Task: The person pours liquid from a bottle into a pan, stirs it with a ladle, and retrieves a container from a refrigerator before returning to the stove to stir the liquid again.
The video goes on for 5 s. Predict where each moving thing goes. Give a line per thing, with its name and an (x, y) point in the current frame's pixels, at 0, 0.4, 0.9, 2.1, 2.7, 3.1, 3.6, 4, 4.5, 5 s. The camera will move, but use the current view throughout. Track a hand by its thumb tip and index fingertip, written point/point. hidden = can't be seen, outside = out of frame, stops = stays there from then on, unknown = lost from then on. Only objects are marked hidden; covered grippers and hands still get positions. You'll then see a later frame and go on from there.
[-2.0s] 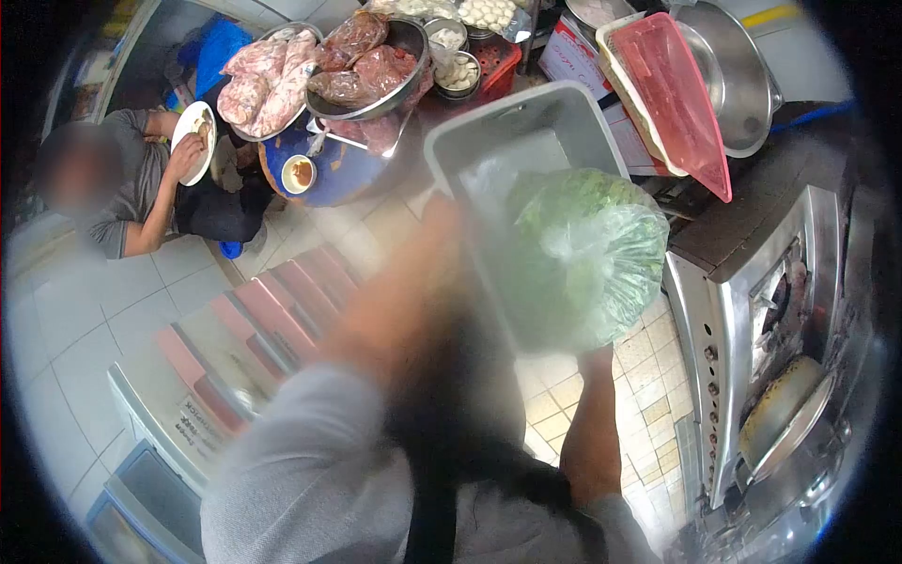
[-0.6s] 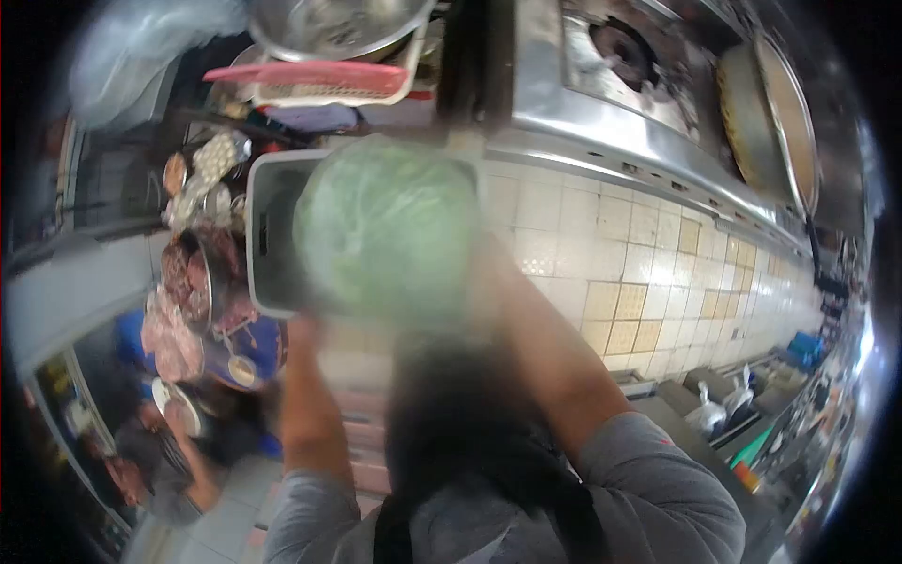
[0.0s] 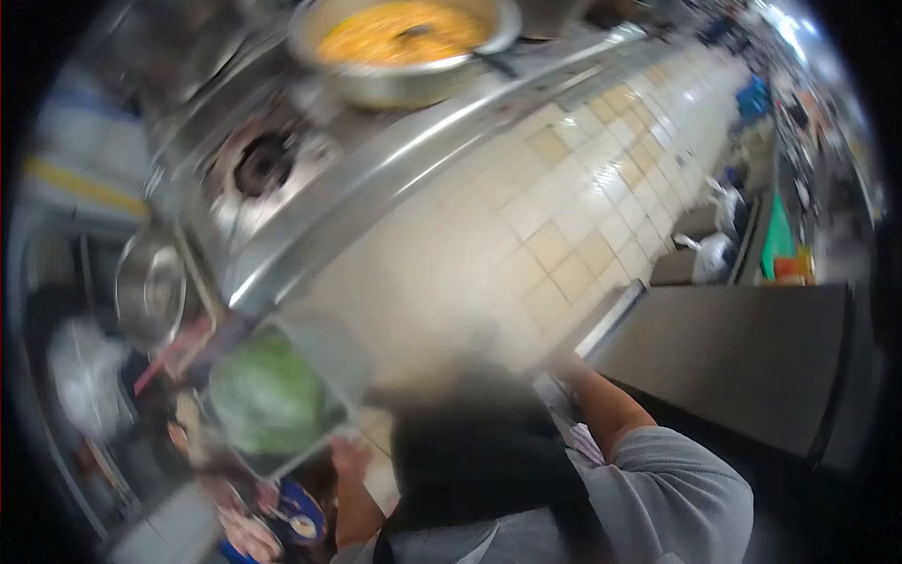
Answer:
gray plastic bin with bag of greens: (285, 395) (320, 365) hidden hidden hidden hidden hidden hidden hidden hidden
translucent yellowish squeeze bottle: hidden (783, 286) (783, 286) (765, 229) (750, 61) (740, 33) (734, 22) (717, 10) (716, 6) (711, 4)
white nozzle bottle cap: hidden hidden (808, 280) (793, 218) (759, 45) (746, 17) (741, 2) outside outside outside
left hand: (330, 434)/(344, 432) (413, 323)/(410, 326) (498, 194)/(492, 193) (678, 82)/(673, 79) (755, 60)/(756, 54) (747, 25)/(745, 20) (737, 14)/(736, 10) outside outside outside
right hand: (544, 361)/(547, 355) (610, 345)/(613, 340) (690, 281)/(699, 291) (777, 222)/(783, 244) (743, 56)/(752, 62) (744, 44)/(735, 43) (737, 31)/(729, 26) (725, 19)/(719, 19) (723, 13)/(717, 13) (720, 7)/(714, 9)

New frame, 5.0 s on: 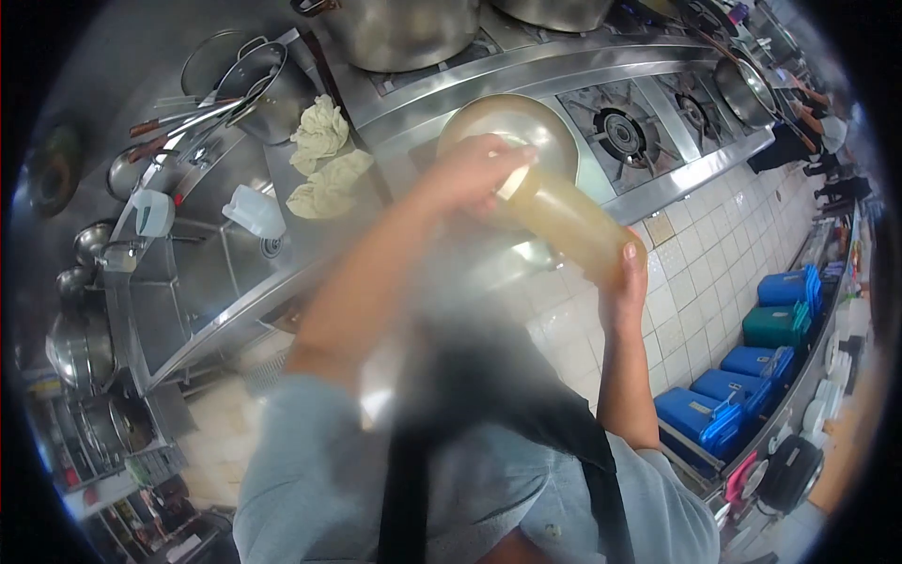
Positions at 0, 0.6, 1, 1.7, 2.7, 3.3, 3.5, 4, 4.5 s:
translucent yellowish squeeze bottle: (571, 223) (588, 200) (593, 182) (549, 119) (548, 194) (555, 184) (553, 181) (536, 181) (523, 173)
white nozzle bottle cap: (513, 179) (389, 175) (303, 310) hidden (375, 411) (375, 408) (364, 376) (327, 247) (321, 157)
left hand: (536, 160)/(520, 159) (361, 159)/(392, 157) (285, 309)/(303, 296) (320, 376)/(319, 373) (364, 406)/(364, 408) (366, 401)/(362, 400) (352, 381)/(350, 378) (323, 243)/(322, 232) (321, 151)/(322, 146)
right hand: (634, 242)/(624, 225) (631, 205)/(643, 199) (630, 180)/(656, 176) (563, 114)/(614, 51) (560, 195)/(564, 140) (565, 186)/(575, 130) (565, 184)/(577, 129) (555, 182)/(561, 124) (536, 191)/(560, 138)

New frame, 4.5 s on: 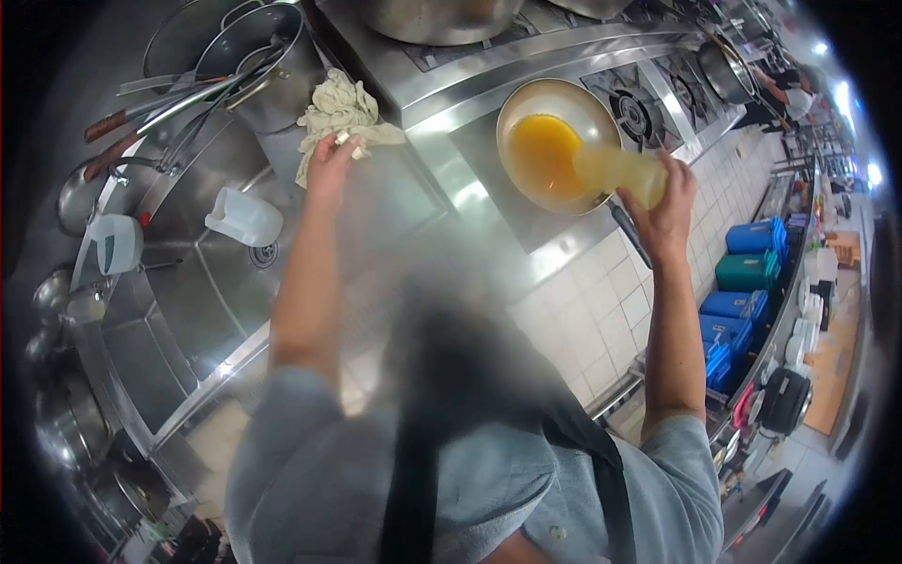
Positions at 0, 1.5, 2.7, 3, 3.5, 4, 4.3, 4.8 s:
translucent yellowish squeeze bottle: (620, 173) (638, 173) (564, 191) (462, 216) (382, 216) (396, 209) (397, 202) (387, 203)
white nozzle bottle cap: (351, 144) (328, 220) (350, 203) (379, 189) (323, 202) (392, 191) (390, 182) (373, 179)
left hand: (356, 136)/(348, 131) (321, 215)/(322, 206) (346, 205)/(340, 185) (386, 210)/(381, 170) (343, 226)/(325, 164) (393, 212)/(396, 157) (393, 209)/(395, 144) (376, 217)/(312, 139)
right hand: (630, 191)/(660, 149) (645, 190)/(694, 175) (621, 215)/(594, 200) (544, 215)/(524, 199) (428, 210)/(438, 185) (566, 184)/(567, 157) (577, 193)/(572, 172) (581, 179)/(577, 144)

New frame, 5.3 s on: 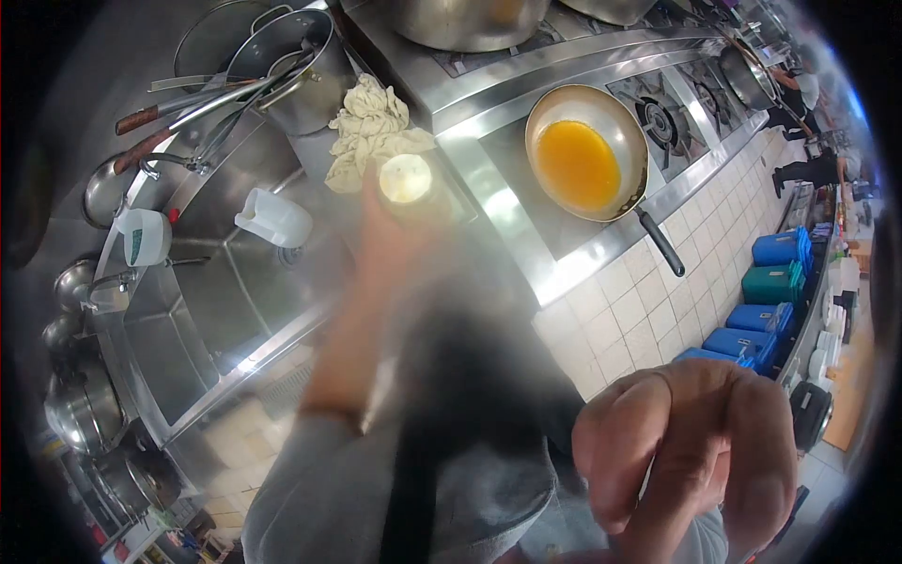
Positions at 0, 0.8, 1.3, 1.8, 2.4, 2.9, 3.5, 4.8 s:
long steel ladle with wooden handle: (218, 103) (218, 103) (218, 103) (218, 103) (218, 103) (218, 103) (218, 103) (661, 374)
left hand: (452, 219)/(376, 156) (380, 290)/(324, 263) (415, 378)/(380, 367) (403, 377)/(387, 365) (261, 305)/(248, 282) (216, 135)/(222, 131) (158, 145)/(144, 136) (478, 442)/(498, 415)
right hand: (739, 520)/(790, 492) (653, 265)/(662, 253) (624, 294)/(616, 299) (601, 376)/(606, 381) (563, 352)/(566, 354) (527, 369)/(533, 377) (510, 393)/(509, 395) (506, 415)/(541, 370)

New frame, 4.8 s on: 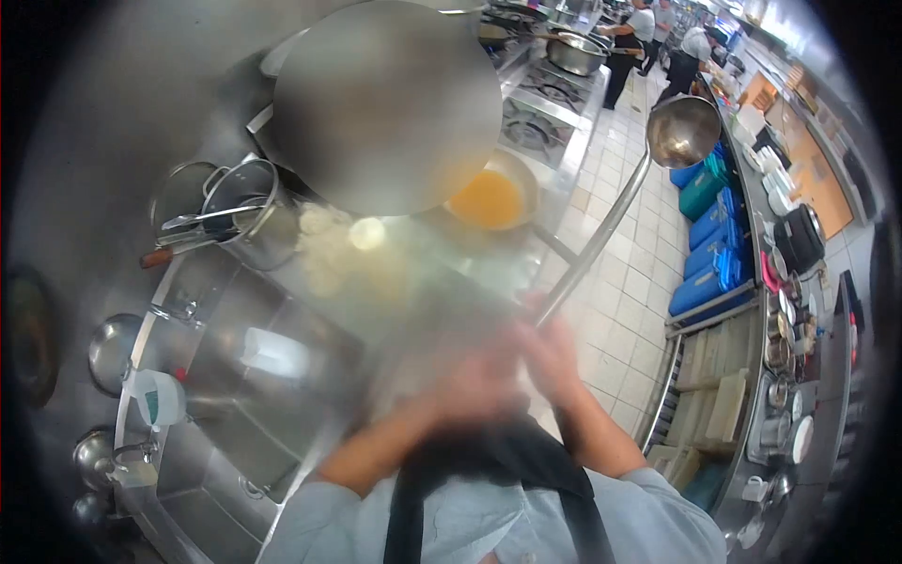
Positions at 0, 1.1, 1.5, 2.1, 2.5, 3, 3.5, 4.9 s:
long steel ladle with wooden handle: (599, 240) (571, 212) (552, 207) (562, 189) (541, 195) stops
left hand: (521, 381)/(522, 355) (560, 264)/(550, 262) (560, 250)/(558, 253) (550, 318)/(537, 316) (567, 471)/(561, 479) (670, 372)/(672, 369) (711, 400)/(707, 404) (704, 359)/(698, 356)
right hand: (520, 329)/(523, 292) (594, 245)/(589, 222) (595, 204)/(577, 206) (599, 206)/(579, 191) (570, 189)/(553, 180) (632, 328)/(617, 347) (711, 418)/(705, 438) unknown

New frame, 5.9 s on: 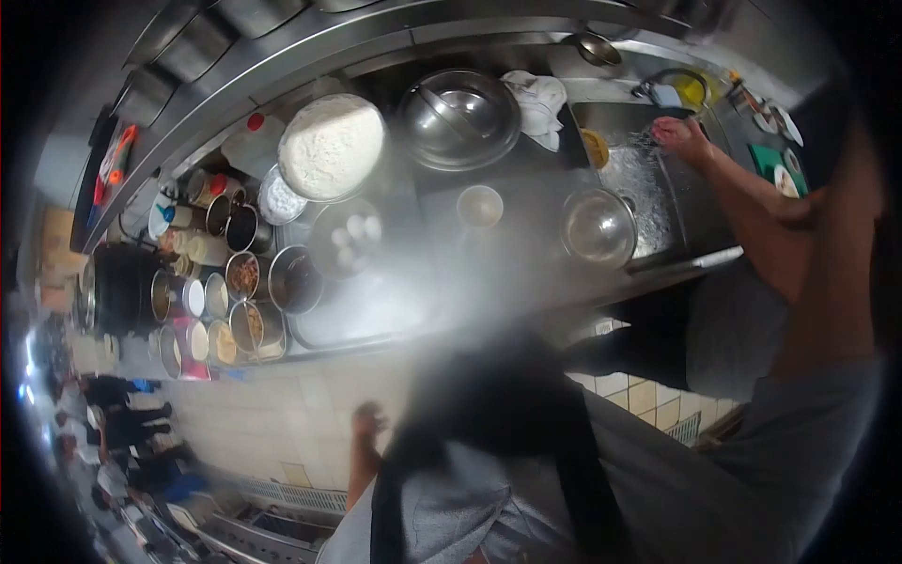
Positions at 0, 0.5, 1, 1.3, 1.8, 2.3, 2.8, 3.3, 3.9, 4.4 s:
steel funnel: hidden (602, 380) outside outside outside outside outside outside outside outside
left hand: (373, 400)/(376, 397) (359, 372)/(359, 366) (424, 384)/(427, 377) (512, 462)/(513, 454) (566, 505)/(572, 499) outside outside outside outside outside
right hand: (665, 119)/(656, 120) (613, 443)/(623, 434) outside outside outside outside outside outside outside outside

